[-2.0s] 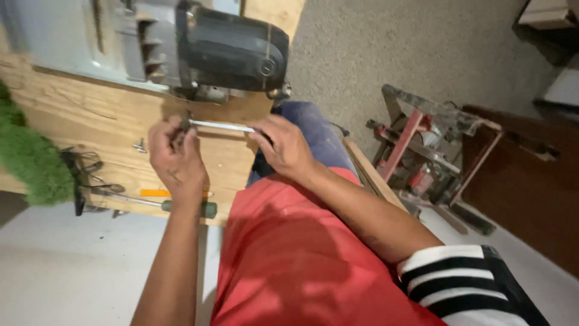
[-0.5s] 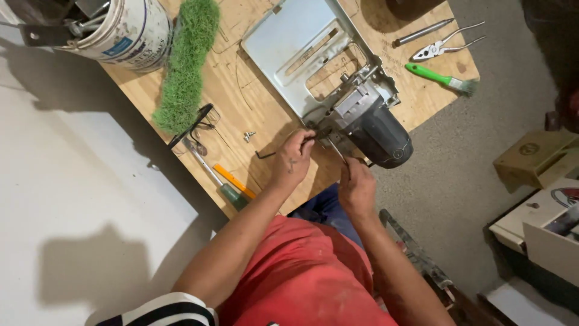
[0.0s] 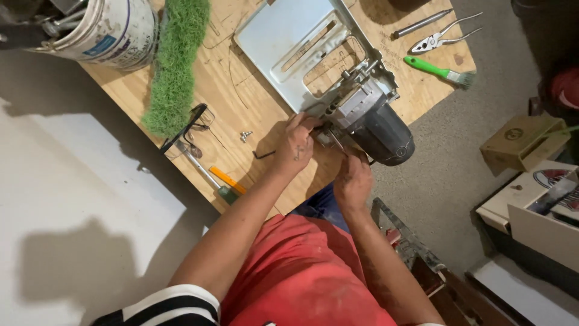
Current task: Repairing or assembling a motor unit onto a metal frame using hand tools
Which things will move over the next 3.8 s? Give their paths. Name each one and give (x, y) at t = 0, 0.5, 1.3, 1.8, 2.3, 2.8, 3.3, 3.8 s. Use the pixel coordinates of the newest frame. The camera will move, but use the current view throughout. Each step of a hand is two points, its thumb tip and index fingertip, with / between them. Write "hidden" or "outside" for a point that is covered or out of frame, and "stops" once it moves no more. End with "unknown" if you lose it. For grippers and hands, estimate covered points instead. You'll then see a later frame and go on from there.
metal shaft with gear end: (338, 144) (337, 139) (337, 141) (339, 139) (335, 149) (428, 151) (423, 166) (424, 162)
left hand: (305, 132)/(316, 123) (305, 132)/(316, 119) (314, 135)/(315, 121) (304, 124)/(313, 114) (316, 129)/(318, 118) (307, 123)/(309, 115) (313, 121)/(313, 117) (311, 119)/(310, 115)
right hand: (343, 154)/(344, 157) (344, 152)/(341, 144) (338, 154)/(338, 153) (342, 153)/(345, 159) (346, 176)/(344, 157) (427, 136)/(419, 123) (417, 150)/(404, 138) (421, 148)/(408, 135)

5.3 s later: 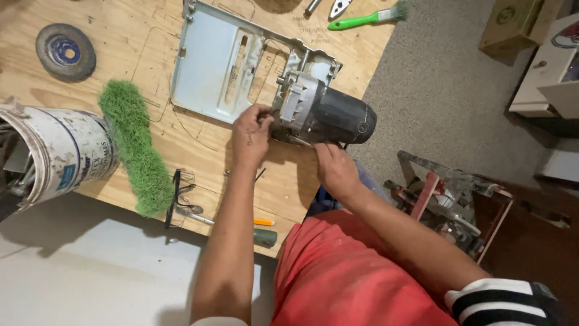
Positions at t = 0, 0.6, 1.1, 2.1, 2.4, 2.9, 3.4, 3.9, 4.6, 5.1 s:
metal shaft with gear end: (303, 142) (304, 140) (309, 145) (319, 142) stops
left hand: (273, 119)/(272, 112) (276, 143)/(271, 113) (287, 147)/(275, 124) (274, 145)/(273, 124) (277, 140)/(274, 120) (276, 141)/(275, 120) (285, 130)/(276, 119) (285, 127)/(279, 123) (285, 130)/(281, 127) (289, 133)/(280, 131)
right hand: (320, 157)/(314, 144) (323, 159)/(315, 146) (322, 163)/(324, 163) (346, 156)/(346, 151) (348, 155)/(346, 150) (350, 156)/(347, 153) (347, 155)/(347, 154) (353, 154)/(348, 152) (347, 157)/(346, 156) (344, 156)/(345, 157)

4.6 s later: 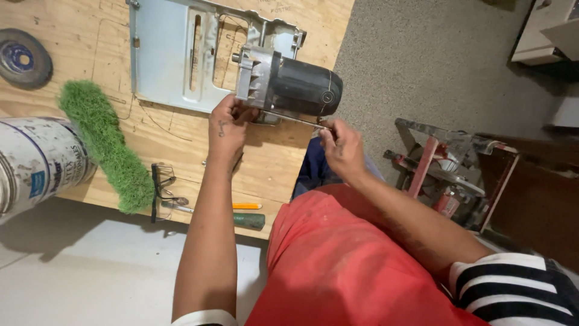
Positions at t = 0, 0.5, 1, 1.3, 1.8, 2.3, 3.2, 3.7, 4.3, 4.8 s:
metal shaft with gear end: (289, 119) (290, 120) (275, 164) (270, 164) (263, 155) stops
left hand: (256, 110)/(250, 107) (259, 113)/(249, 112) (256, 161)/(247, 163) (249, 161)/(241, 163) (238, 150)/(233, 153) (233, 149)/(226, 151) stops
right hand: (322, 130)/(321, 129) (319, 129)/(320, 130) (294, 173)/(297, 170) (292, 172)/(292, 168) (290, 168)/(285, 161) stops

